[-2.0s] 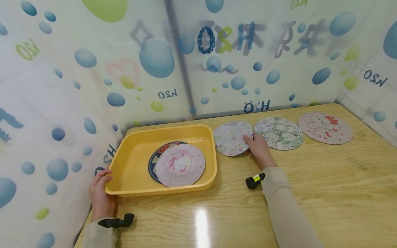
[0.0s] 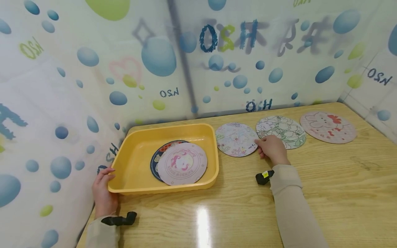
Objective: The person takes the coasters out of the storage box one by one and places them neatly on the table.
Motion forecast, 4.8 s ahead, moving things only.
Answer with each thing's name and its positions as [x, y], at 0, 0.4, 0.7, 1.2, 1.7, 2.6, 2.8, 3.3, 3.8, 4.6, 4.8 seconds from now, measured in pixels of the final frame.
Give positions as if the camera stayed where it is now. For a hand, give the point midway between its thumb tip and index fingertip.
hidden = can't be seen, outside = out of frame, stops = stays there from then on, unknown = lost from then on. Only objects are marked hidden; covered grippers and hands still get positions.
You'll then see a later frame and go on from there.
right hand: [254, 145] [256, 144] [255, 141] [252, 132] [249, 127] [240, 125] [237, 126] [229, 130] [213, 137] [198, 148] [194, 152]

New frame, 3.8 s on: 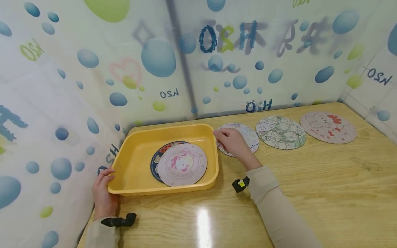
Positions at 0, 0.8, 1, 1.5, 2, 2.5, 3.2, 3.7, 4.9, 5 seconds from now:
right hand: [213, 137] [198, 149] [194, 153] [187, 164] [189, 169] [193, 169] [193, 168] [194, 169] [184, 160] [182, 161]

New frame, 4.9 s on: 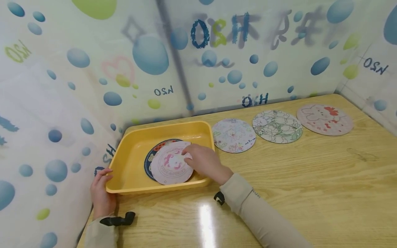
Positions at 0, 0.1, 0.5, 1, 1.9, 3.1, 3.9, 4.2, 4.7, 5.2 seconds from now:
right hand: [179, 158] [177, 159] [174, 151] [176, 155] [180, 160] stops

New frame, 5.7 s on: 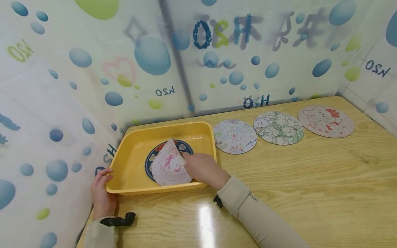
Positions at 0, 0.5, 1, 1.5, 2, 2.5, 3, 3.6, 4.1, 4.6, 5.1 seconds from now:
pink cartoon round coaster with ring pattern: [171, 164] [171, 164] [170, 164] [171, 164] [171, 164] [171, 164] [171, 162] [171, 159] [170, 158] stops
right hand: [180, 160] [180, 158] [180, 158] [180, 158] [180, 158] [180, 158] [183, 158] [182, 153] [182, 150] [183, 147] [184, 147]

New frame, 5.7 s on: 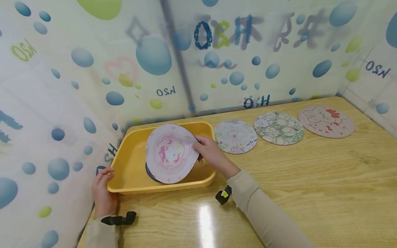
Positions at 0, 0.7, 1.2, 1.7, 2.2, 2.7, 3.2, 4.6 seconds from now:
pink cartoon round coaster with ring pattern: [172, 154] [173, 154] [174, 154] [175, 154] [175, 154] [176, 154] [178, 156] [191, 152]
right hand: [187, 144] [187, 145] [187, 145] [187, 145] [189, 144] [191, 142] [192, 138] [204, 133]

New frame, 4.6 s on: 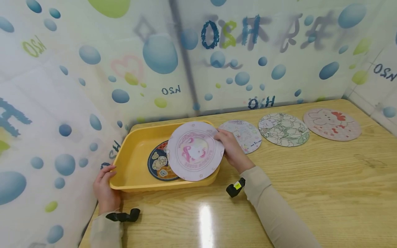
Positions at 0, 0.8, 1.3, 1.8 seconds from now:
pink cartoon round coaster with ring pattern: [195, 151] [204, 152] [211, 152] [226, 155]
right hand: [209, 132] [218, 136] [228, 139] [243, 141]

